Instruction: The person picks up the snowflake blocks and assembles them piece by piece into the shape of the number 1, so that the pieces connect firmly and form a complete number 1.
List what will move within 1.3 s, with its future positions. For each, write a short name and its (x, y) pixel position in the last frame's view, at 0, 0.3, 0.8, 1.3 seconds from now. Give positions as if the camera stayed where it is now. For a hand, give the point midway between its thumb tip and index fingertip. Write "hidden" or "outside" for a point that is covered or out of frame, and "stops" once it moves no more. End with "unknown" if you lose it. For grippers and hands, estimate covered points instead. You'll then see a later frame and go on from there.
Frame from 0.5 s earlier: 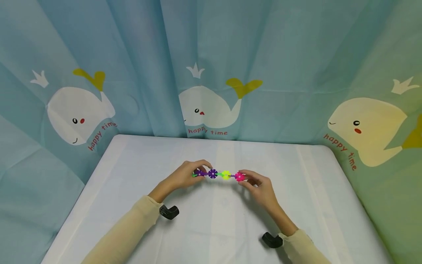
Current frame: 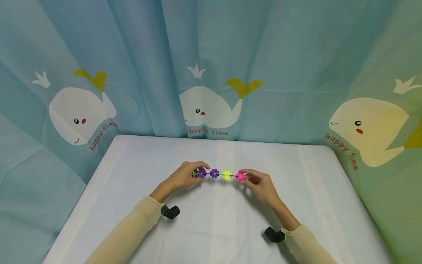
chain of colorful snowflake blocks: (221, 175) (222, 173) (222, 168) (221, 166)
left hand: (215, 175) (216, 174) (216, 167) (216, 165)
right hand: (248, 177) (249, 176) (249, 171) (248, 168)

